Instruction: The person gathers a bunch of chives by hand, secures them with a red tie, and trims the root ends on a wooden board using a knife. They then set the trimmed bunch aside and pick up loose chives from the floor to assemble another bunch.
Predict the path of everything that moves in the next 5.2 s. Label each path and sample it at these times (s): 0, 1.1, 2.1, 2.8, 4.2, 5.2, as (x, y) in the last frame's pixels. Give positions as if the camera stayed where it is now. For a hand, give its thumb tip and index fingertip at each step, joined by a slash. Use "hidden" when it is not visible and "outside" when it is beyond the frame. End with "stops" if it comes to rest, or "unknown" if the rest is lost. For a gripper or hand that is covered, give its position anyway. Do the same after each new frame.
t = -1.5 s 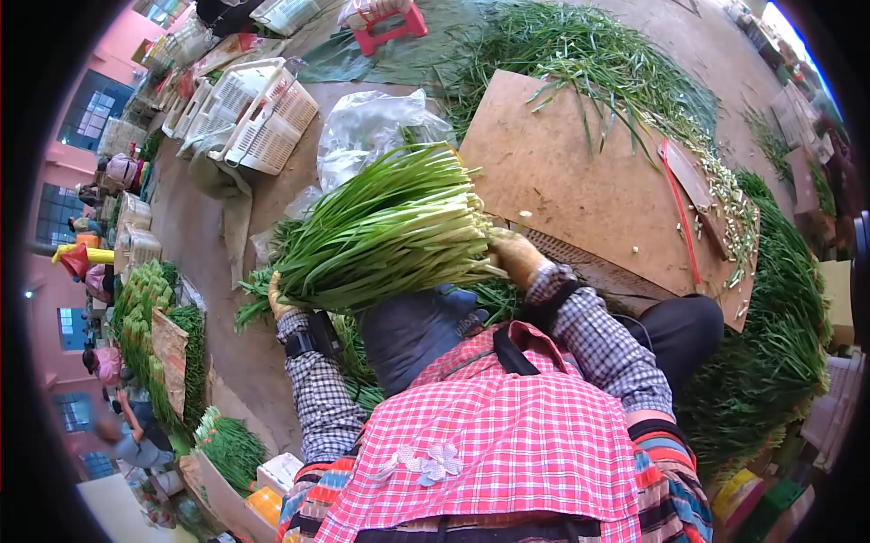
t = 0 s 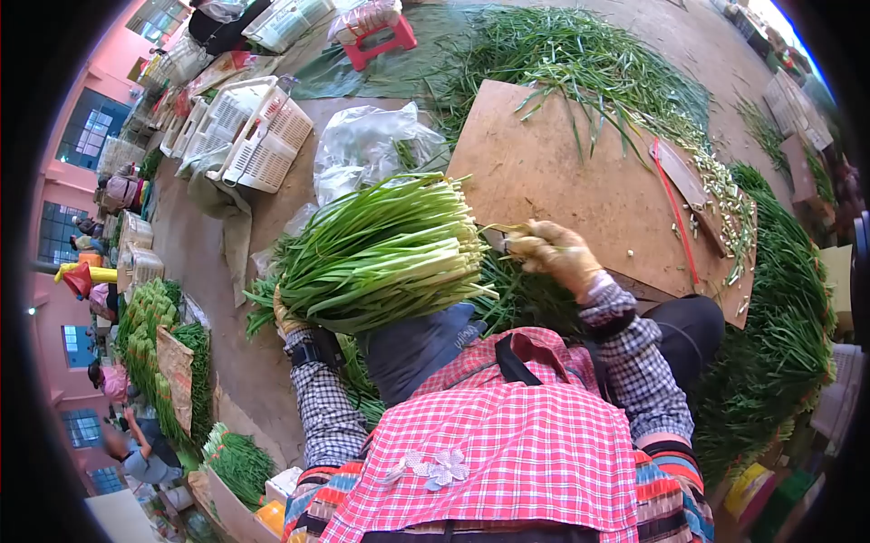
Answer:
bunch of green chives: (378, 255) (374, 268) stops
right hand: (525, 235)/(518, 230) (594, 247)/(580, 246) (488, 280)/(469, 269) (517, 276)/(515, 268) (514, 291)/(512, 257) (553, 312)/(563, 300)

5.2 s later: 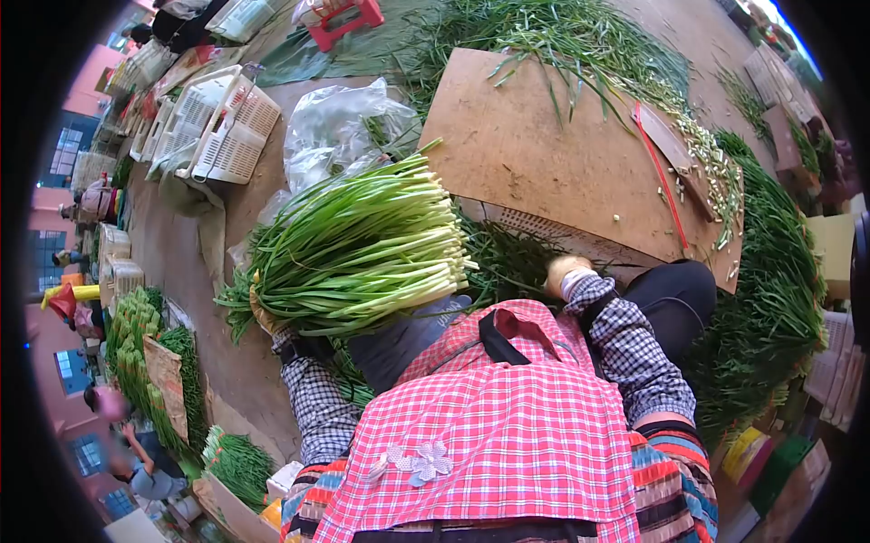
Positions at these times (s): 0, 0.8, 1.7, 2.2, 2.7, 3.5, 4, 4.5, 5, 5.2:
bunch of green chives: (353, 252) (348, 250) (346, 257) (350, 256) (348, 259) (338, 269) (340, 276) (340, 277) (317, 290) (303, 293)
left hand: (251, 289)/(257, 274) (248, 285)/(256, 268) (246, 284)/(252, 269) (249, 287)/(255, 273) (246, 284)/(254, 269) (227, 296)/(234, 276) (228, 304)/(235, 284) (230, 307)/(235, 281) (225, 302)/(229, 274) (222, 301)/(224, 272)
right hand: (539, 282)/(548, 269) (461, 258)/(462, 241) (525, 241)/(518, 257) (466, 253)/(462, 238) (429, 207)/(432, 192) (434, 150)/(416, 131) (525, 94)/(523, 77) (511, 151)/(507, 141) (338, 239)/(294, 236) (293, 262)/(275, 261)

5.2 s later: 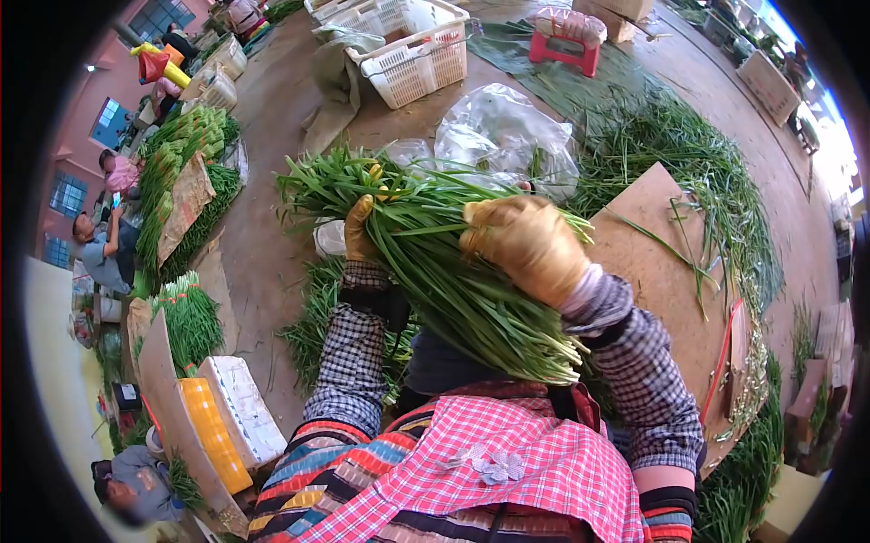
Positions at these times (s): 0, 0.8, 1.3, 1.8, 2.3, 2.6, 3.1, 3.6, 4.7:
bunch of green chives: (446, 258) (468, 268) (472, 267) (470, 265) (467, 265) (464, 264) (468, 260) (463, 266) (465, 256)
left hand: (365, 200)/(381, 175) (357, 207)/(377, 187) (354, 211)/(378, 196) (356, 213)/(375, 197) (356, 213)/(372, 199) (356, 211)/(375, 197) (360, 214)/(381, 203) stops
right hand: (496, 238)/(481, 222) (598, 327)/(598, 311) (595, 327)/(589, 312) (594, 328)/(590, 325) (572, 289)/(558, 281) (584, 347)/(589, 347) (556, 297)/(555, 282) (577, 300)/(563, 278) (604, 374)/(601, 357)

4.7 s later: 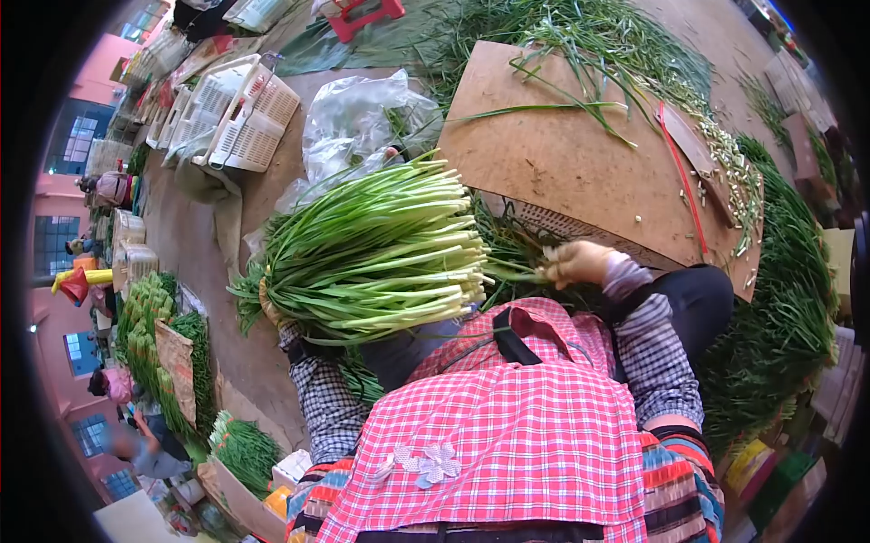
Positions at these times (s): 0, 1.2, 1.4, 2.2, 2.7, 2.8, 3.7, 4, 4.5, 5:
bunch of green chives: (367, 254) (365, 249) (364, 249) (363, 254) (362, 256) (362, 256) (357, 260) (354, 262) (341, 269) (333, 271)
left hand: (262, 280)/(272, 264) (260, 279)/(273, 266) (261, 280)/(274, 267) (259, 278)/(271, 263) (260, 278)/(270, 265) (260, 278)/(269, 266) (252, 279)/(262, 261) (250, 280)/(263, 259) (242, 282)/(255, 263) (240, 283)/(252, 266)
right hand: (549, 273)/(540, 257) (575, 270)/(577, 267) (531, 266)/(534, 236) (453, 231)/(450, 209) (429, 214)/(423, 210) (441, 216)/(438, 206) (458, 196)/(466, 195) (528, 219)/(537, 207) (437, 205)/(438, 201) (523, 246)/(530, 236)

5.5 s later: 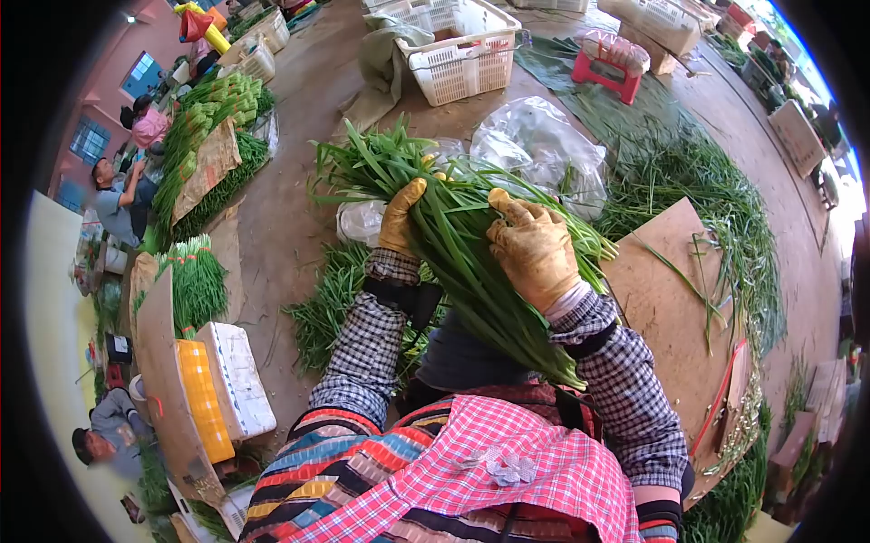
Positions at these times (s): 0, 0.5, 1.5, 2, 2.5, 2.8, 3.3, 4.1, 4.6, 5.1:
bunch of green chives: (476, 250) (491, 260) (499, 262) (494, 260) stops
left hand: (415, 181)/(437, 176) (416, 184)/(429, 166) (405, 192)/(424, 183) (408, 189)/(424, 178) (411, 186)/(428, 172) (416, 189)/(429, 167) (403, 192)/(421, 175) (397, 195)/(410, 176) (399, 193)/(420, 182) (399, 196)/(418, 168)
right hand: (501, 248)/(498, 225) (618, 237)/(603, 234) (628, 348)/(629, 333) (617, 304)/(622, 286) (612, 234)/(618, 235) (527, 277)/(525, 269) (609, 367)/(607, 364) (615, 339)/(621, 314) (640, 316)/(657, 291) (617, 276)/(620, 253)

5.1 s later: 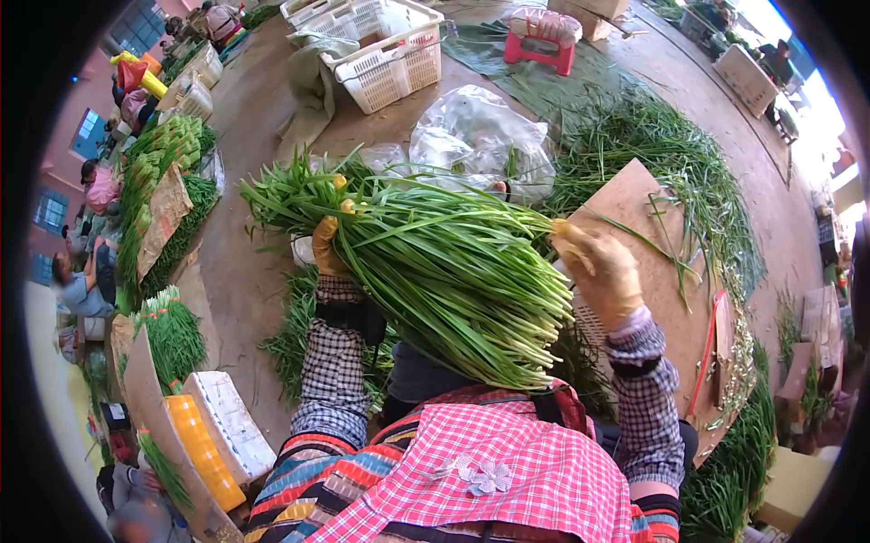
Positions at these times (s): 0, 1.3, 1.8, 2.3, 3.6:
right hand: (567, 257)/(565, 232) (584, 355)/(587, 350) (514, 270)/(515, 257) (578, 269)/(561, 281) (587, 323)/(577, 325)

